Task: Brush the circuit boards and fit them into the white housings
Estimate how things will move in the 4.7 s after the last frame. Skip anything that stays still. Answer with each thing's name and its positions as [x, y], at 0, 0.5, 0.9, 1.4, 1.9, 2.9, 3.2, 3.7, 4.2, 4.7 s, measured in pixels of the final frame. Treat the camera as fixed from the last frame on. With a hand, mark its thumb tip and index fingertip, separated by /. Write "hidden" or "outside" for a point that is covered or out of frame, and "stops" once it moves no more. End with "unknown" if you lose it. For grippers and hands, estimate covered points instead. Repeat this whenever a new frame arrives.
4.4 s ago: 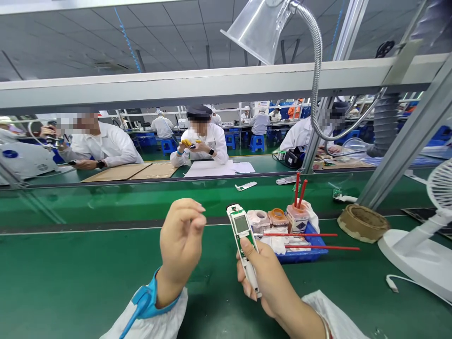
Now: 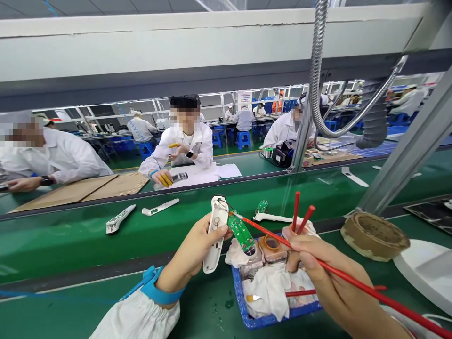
long red paintbrush: [339, 274] [348, 268] [382, 251] [393, 264] [367, 264] [348, 300] [346, 310] [377, 268] [320, 245] [375, 287]
white housing with wired green circuit board: [215, 234] [216, 230] [229, 187] [235, 193] [235, 193] [235, 193] [235, 193] hidden hidden hidden
white housing with wired green circuit board: [272, 218] [272, 218] [272, 218] [257, 225] [197, 218] [206, 285] [205, 287] [170, 261] [168, 265] [174, 264]
left hand: [230, 225]/[228, 222] [223, 221]/[222, 214] [228, 174]/[230, 176] [247, 221]/[244, 226] [202, 203]/[187, 188] [225, 239]/[215, 212] [226, 240]/[219, 213] [189, 217]/[186, 200] [191, 220]/[188, 201] [195, 222]/[194, 203]
right hand: [300, 259]/[287, 243] [321, 254]/[306, 249] [369, 248]/[352, 235] [361, 252]/[343, 242] [332, 251]/[325, 237] [325, 290]/[315, 285] [337, 306]/[328, 312] [334, 253]/[339, 273] [279, 243]/[282, 258] [314, 269]/[323, 293]

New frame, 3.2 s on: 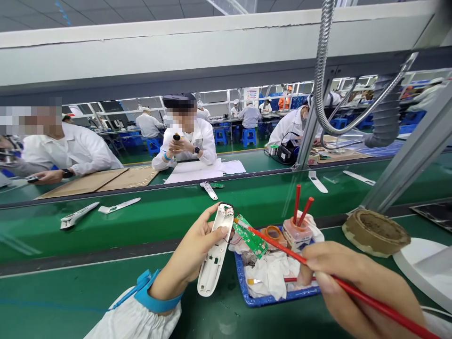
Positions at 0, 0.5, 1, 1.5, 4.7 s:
long red paintbrush: [332, 280] [365, 249] [318, 232] [364, 264] [429, 262]
white housing with wired green circuit board: [215, 250] [187, 231] [185, 233] [189, 235] [205, 206]
left hand: [230, 226]/[224, 204] [198, 204]/[195, 190] [200, 207]/[197, 191] [203, 208]/[202, 193] [194, 202]/[196, 209]
right hand: [326, 278]/[317, 280] [327, 237]/[330, 254] [278, 230]/[280, 243] [309, 250]/[315, 270] [430, 253]/[428, 256]

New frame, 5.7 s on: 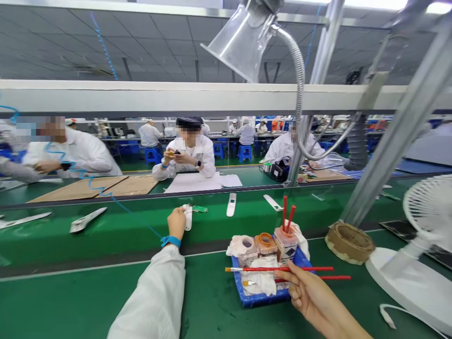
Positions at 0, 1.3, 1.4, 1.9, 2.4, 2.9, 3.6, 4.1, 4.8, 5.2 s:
white housing with wired green circuit board: [187, 217] [140, 317] stops

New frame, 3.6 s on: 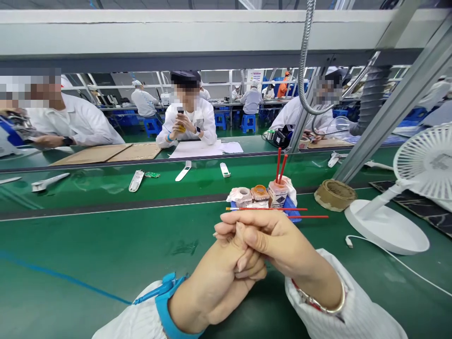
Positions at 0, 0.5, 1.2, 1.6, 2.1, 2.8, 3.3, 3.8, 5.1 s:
long red paintbrush: [267, 209] [267, 209] [267, 209] [267, 209] [267, 209] [267, 209] [267, 209] [267, 209] [277, 212]
left hand: [253, 226]/[238, 264] [251, 217]/[243, 255] [249, 219]/[238, 253] [243, 217]/[232, 256] [247, 219]/[228, 254] [249, 219]/[228, 251] [249, 219]/[228, 249] [245, 210]/[230, 239] [206, 184]/[208, 180]
right hand: [242, 233]/[225, 217] [245, 210]/[228, 223] [242, 227]/[226, 215] [243, 230]/[225, 212] [245, 229]/[225, 216] [249, 231]/[227, 215] [252, 231]/[228, 216] [258, 219]/[237, 205] [278, 210]/[268, 213]

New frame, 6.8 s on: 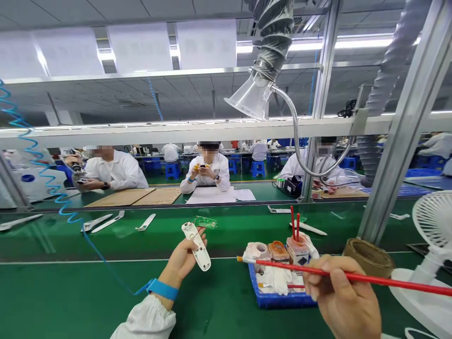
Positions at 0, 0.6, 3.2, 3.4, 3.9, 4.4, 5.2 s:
long red paintbrush: [346, 276] hidden [347, 263] [333, 272] [321, 274] [342, 244] [288, 271]
white housing with wired green circuit board: [196, 246] [208, 276] [225, 223] stops
white housing with wired green circuit board: [309, 228] [309, 228] [235, 256] [235, 268] [234, 270] [228, 266] [238, 281]
left hand: [200, 248]/[200, 223] [214, 283]/[221, 256] [231, 245]/[231, 237] [236, 255]/[238, 244] [238, 262]/[239, 263] [231, 256]/[235, 251] [241, 263]/[232, 237]

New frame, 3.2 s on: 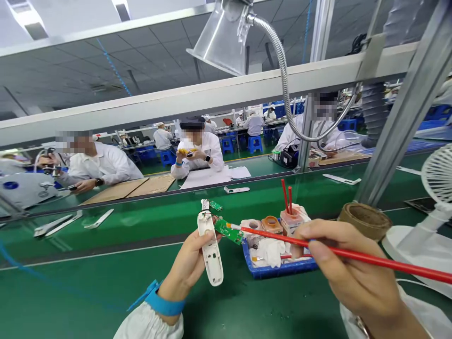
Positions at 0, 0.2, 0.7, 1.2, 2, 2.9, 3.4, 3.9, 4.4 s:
long red paintbrush: [343, 252] [323, 263] [307, 269] [337, 220] [279, 246] [284, 249] stops
white housing with wired green circuit board: [210, 248] [206, 264] [204, 268] [193, 266] [209, 278] [217, 270] [221, 258] [228, 268] [231, 268]
left hand: [215, 231]/[216, 222] [219, 241]/[222, 229] [220, 250]/[222, 249] [210, 246]/[216, 238] [223, 250]/[216, 221] [221, 254]/[237, 233] [222, 252]/[243, 238] [232, 260]/[249, 234] [244, 256]/[252, 237]
right hand: [310, 247]/[301, 236] [291, 256]/[281, 246] [296, 261]/[288, 263] [318, 210]/[317, 213] [303, 234]/[306, 249] [247, 278]/[242, 269] [238, 269]/[237, 256] [243, 247]/[246, 256] [240, 251]/[248, 238]

